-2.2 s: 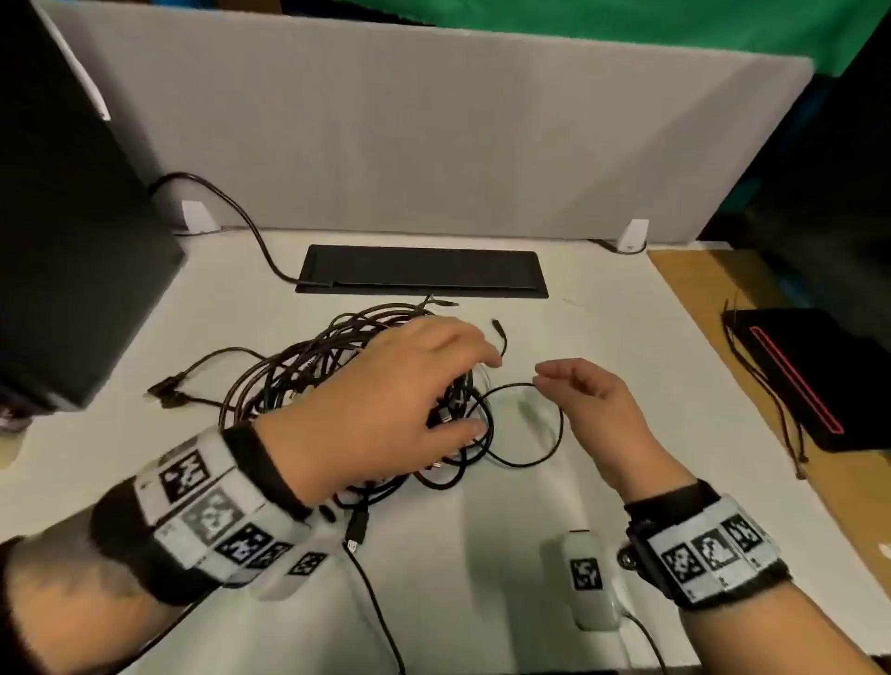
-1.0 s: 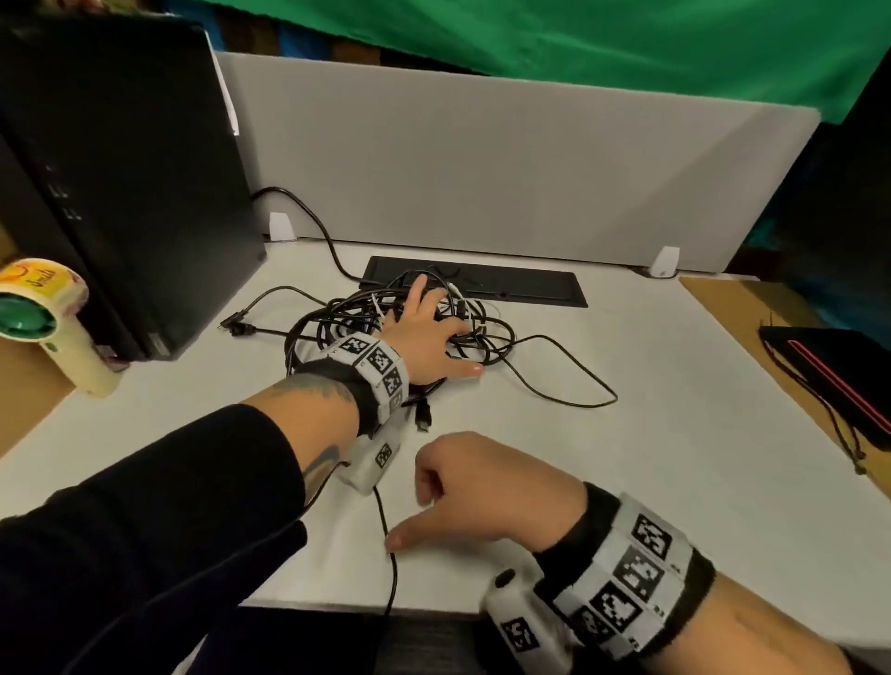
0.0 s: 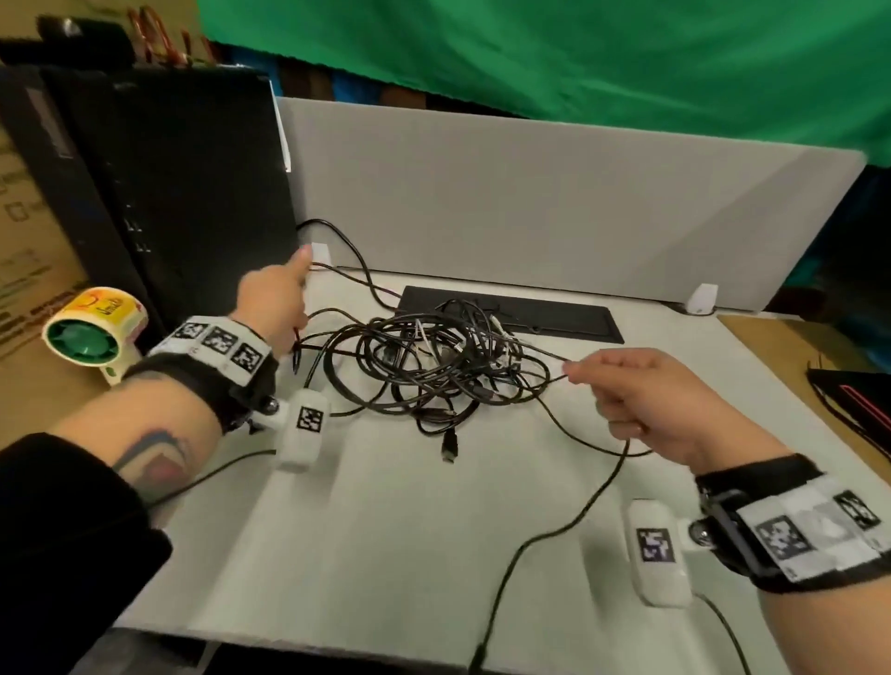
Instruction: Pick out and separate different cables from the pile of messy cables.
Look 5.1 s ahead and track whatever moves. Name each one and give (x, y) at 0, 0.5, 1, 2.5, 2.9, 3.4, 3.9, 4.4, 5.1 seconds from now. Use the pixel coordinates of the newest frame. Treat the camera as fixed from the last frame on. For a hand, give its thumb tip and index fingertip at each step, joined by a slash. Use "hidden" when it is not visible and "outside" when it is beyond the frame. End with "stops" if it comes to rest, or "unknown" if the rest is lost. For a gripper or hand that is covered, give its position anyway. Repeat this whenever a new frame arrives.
tangled bundle of thick black cables: (429, 362) (429, 362) (457, 368) (458, 376) (427, 372) (421, 385) (336, 363) (360, 367) (385, 344)
thin black USB cable: (557, 362) (698, 194) (682, 331) (574, 405) (521, 463) (512, 477) (592, 417) (529, 434) (608, 385)
white cable: hidden hidden hidden (454, 360) (431, 350) hidden hidden hidden hidden
left hand: (314, 250)/(304, 279) (549, 214)/(548, 247) (443, 365)/(418, 381) (414, 407)/(427, 363) (410, 377)/(410, 346) (422, 339)/(386, 360) (300, 309)/(282, 313) (423, 410)/(396, 335) (405, 411)/(387, 350)
right hand: (563, 372)/(587, 381) (533, 346)/(530, 314) (613, 292)/(608, 328) (582, 334)/(555, 345) (474, 383)/(457, 364) (469, 356)/(475, 365) (654, 334)/(651, 338) (491, 506)/(518, 392) (630, 401)/(635, 401)

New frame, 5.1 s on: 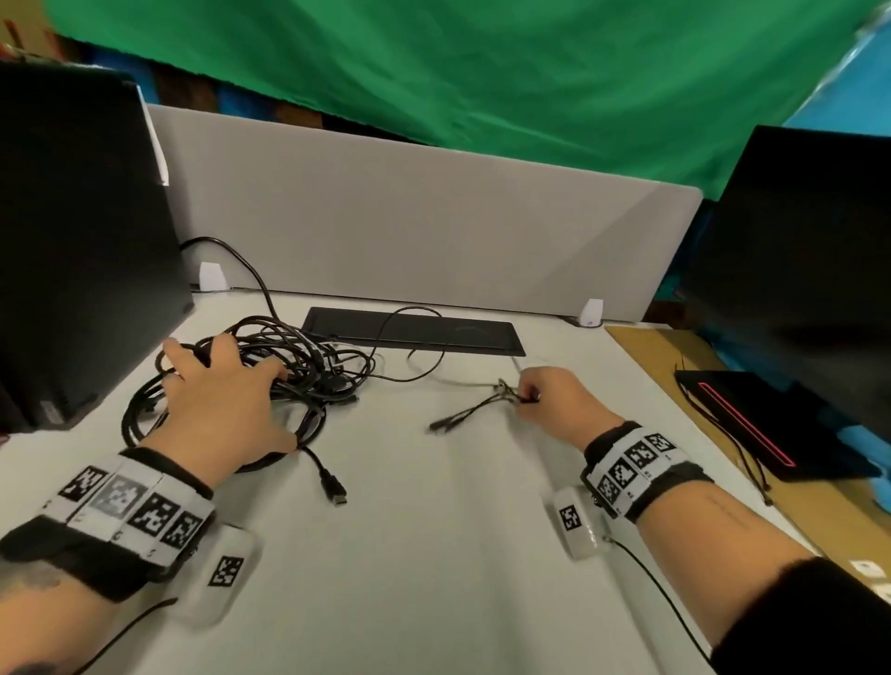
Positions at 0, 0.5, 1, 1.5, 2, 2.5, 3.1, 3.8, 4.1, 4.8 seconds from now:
tangled bundle of thick black cables: (271, 369) (300, 350) (301, 379) (261, 362) (271, 393) (229, 378) (207, 386) (215, 395) (224, 403) (209, 386)
thin black USB cable: (508, 397) (607, 341) (601, 365) stops
thin black USB cable: (425, 355) (425, 355) (425, 355) (442, 382) (404, 394) (399, 454) (399, 474) (405, 393) (417, 411) (412, 434)
left hand: (301, 439)/(282, 375) (327, 395)/(305, 364) (303, 399)/(288, 386) (265, 378)/(227, 364) (287, 356)/(281, 346) (311, 404)/(337, 393) (298, 434)/(275, 431) (247, 399)/(272, 350) (303, 423)/(315, 410) (284, 417)/(309, 409)
right hand: (527, 410)/(531, 410) (576, 357)/(603, 364) (395, 345)/(407, 309) (435, 319)/(449, 326) (363, 391)/(363, 391) (346, 434)/(354, 440) (319, 448)/(330, 448) (382, 364)/(396, 340) (381, 342)/(395, 349) (345, 407)/(366, 414)

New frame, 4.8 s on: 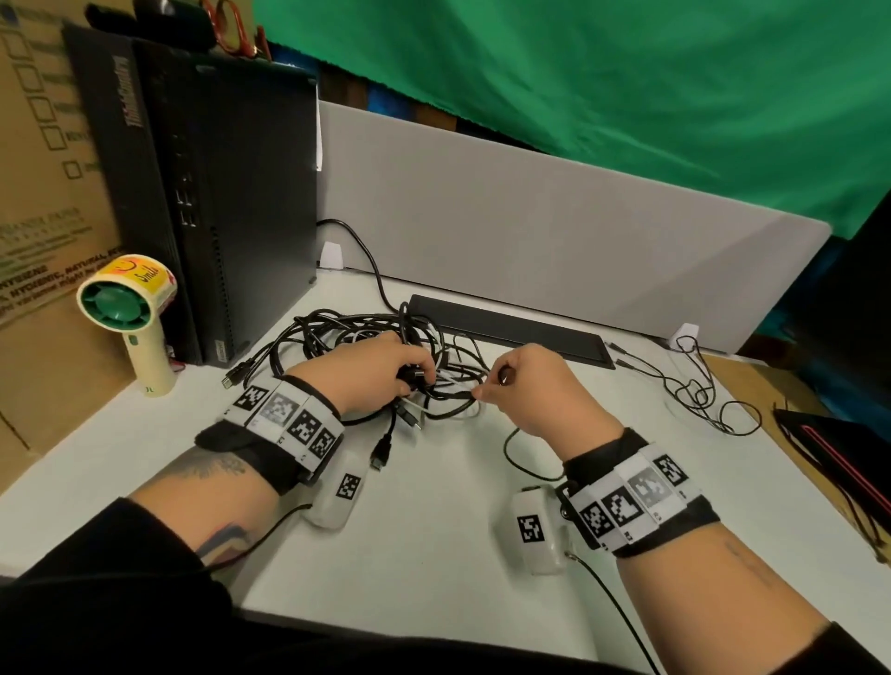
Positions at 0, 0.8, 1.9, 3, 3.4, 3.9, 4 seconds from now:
tangled bundle of thick black cables: (355, 348) (370, 350) (377, 355) (367, 364) (396, 378) (389, 381) (388, 382)
thin black USB cable: (508, 425) (499, 418) (504, 399) (515, 375) (543, 388) (506, 385) (507, 385)
white cable: hidden (436, 331) hidden hidden (438, 370) (444, 383) (444, 383)
left hand: (411, 386)/(434, 383) (434, 356)/(420, 355) (437, 457)/(451, 422) (443, 402)/(468, 362) (423, 345)/(426, 345) (425, 346)/(421, 371) (422, 347)/(422, 370)
right hand: (471, 386)/(488, 395) (478, 350)/(509, 384) (471, 440)/(505, 429) (492, 352)/(491, 364) (530, 352)/(551, 375) (483, 419)/(479, 410) (476, 418)/(477, 422)

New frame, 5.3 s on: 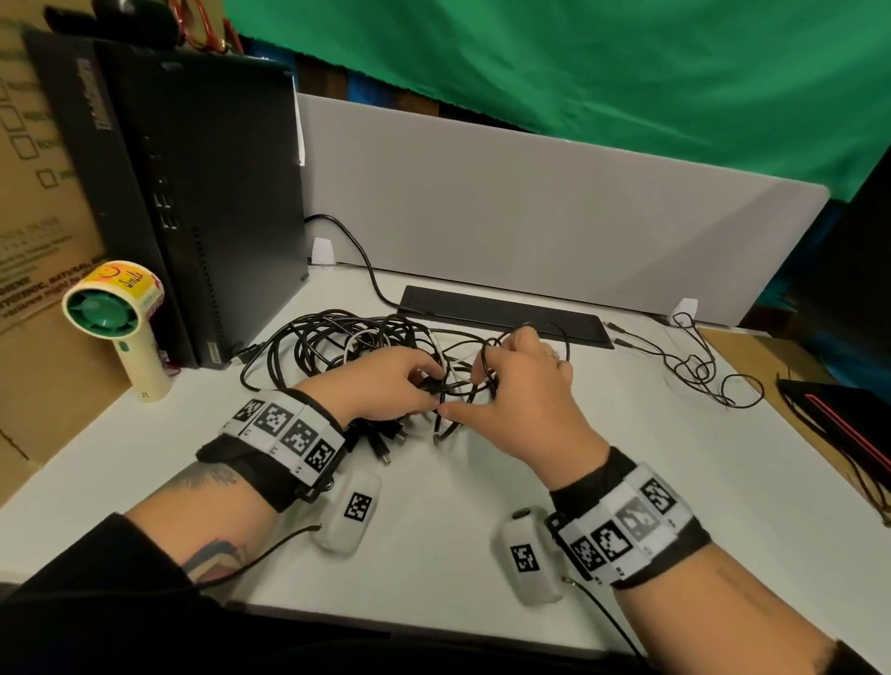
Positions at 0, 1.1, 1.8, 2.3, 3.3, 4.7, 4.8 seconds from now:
tangled bundle of thick black cables: (355, 355) (399, 322) (438, 377) (324, 327) (369, 348) (409, 369) (415, 371)
thin black USB cable: (494, 355) (616, 246) (529, 401) (662, 354) (693, 414) (762, 423) (762, 423)
white cable: (365, 341) (438, 237) (528, 321) (444, 299) (468, 339) (590, 415) (591, 422)
left hand: (441, 401)/(446, 373) (421, 245)/(410, 274) (500, 325)/(472, 346) (429, 312)/(413, 319) (483, 364)/(470, 384) (472, 407)/(471, 405) (489, 398)/(482, 392)
right hand: (434, 409)/(474, 388) (680, 214)/(679, 231) (495, 361)/(530, 378) (678, 288)/(686, 328) (683, 356)/(712, 367) (667, 333)/(672, 330) (647, 327)/(654, 332)

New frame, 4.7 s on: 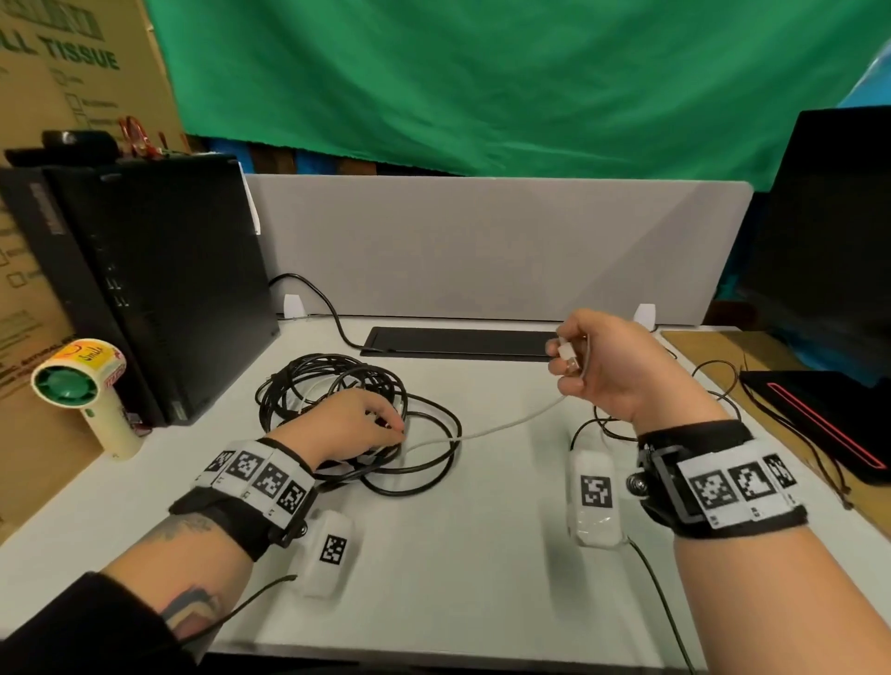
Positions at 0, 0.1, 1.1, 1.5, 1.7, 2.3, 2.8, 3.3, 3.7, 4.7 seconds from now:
tangled bundle of thick black cables: (341, 404) (344, 404) (376, 396) (372, 382) (358, 397) (386, 412) (389, 414) (388, 385) (368, 377) (389, 395)
white cable: (501, 426) (504, 433) (482, 360) (548, 310) (578, 304) (462, 494) (444, 441) (463, 390) (475, 368) (452, 490)
left hand: (406, 432)/(404, 431) (417, 421)/(412, 417) (430, 421)/(452, 377) (339, 368)/(351, 366) (309, 382)/(328, 389) (409, 394)/(401, 406) (424, 409)/(425, 407) (363, 378)/(356, 356) (339, 346)/(299, 340) (421, 413)/(360, 369)
right hand: (562, 340)/(562, 336) (543, 337)/(549, 341) (492, 312)/(490, 348) (631, 269)/(605, 295) (659, 255)/(628, 286) (444, 464)/(431, 423) (448, 380)/(451, 392) (485, 336)/(480, 352) (491, 310)/(536, 339) (412, 469)/(441, 454)

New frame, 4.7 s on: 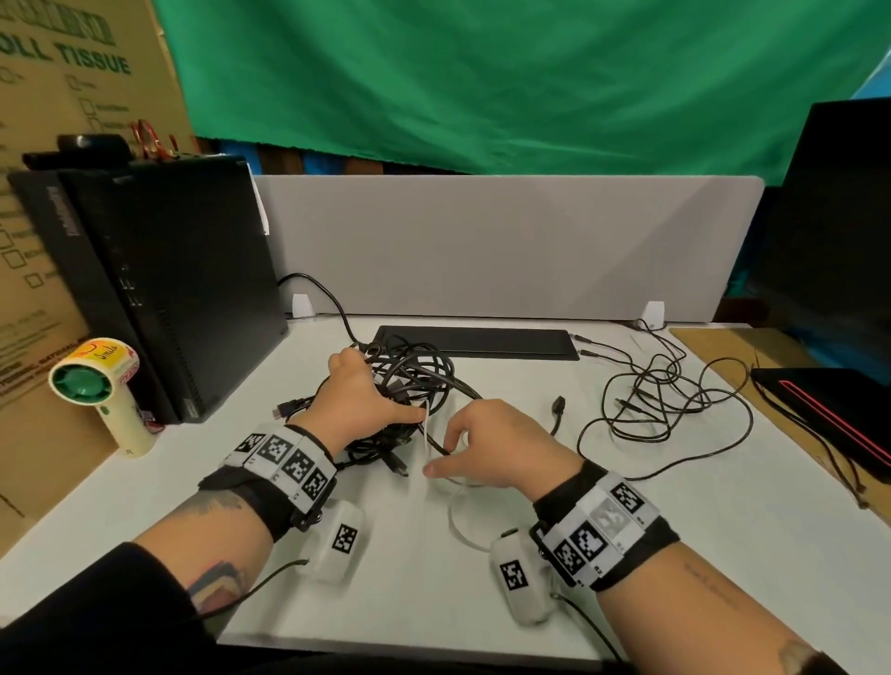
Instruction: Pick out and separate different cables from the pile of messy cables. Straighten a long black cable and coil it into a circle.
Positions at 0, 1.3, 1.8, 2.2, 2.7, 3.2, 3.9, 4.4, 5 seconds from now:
tangled bundle of thick black cables: (397, 392) (347, 393) (360, 396) (371, 393) (339, 393) (365, 397) (397, 396) (421, 397) (406, 381)
white cable: (459, 487) (546, 353) (570, 373) (633, 359) (649, 384) stops
left hand: (428, 411)/(368, 367) (418, 416)/(371, 368) (420, 304)/(409, 341) (334, 315)/(339, 341) (428, 345)/(423, 379) (378, 364)/(365, 339) (413, 341)/(420, 317) (389, 341)/(394, 325) (342, 352)/(347, 367)
right hand: (420, 466)/(448, 451) (557, 274)/(542, 308) (566, 290)/(565, 322) (629, 304)/(611, 319) (553, 355)/(578, 344) (478, 332)/(508, 366) (463, 373)/(454, 324) (455, 373)/(477, 388) (504, 393)/(477, 383)

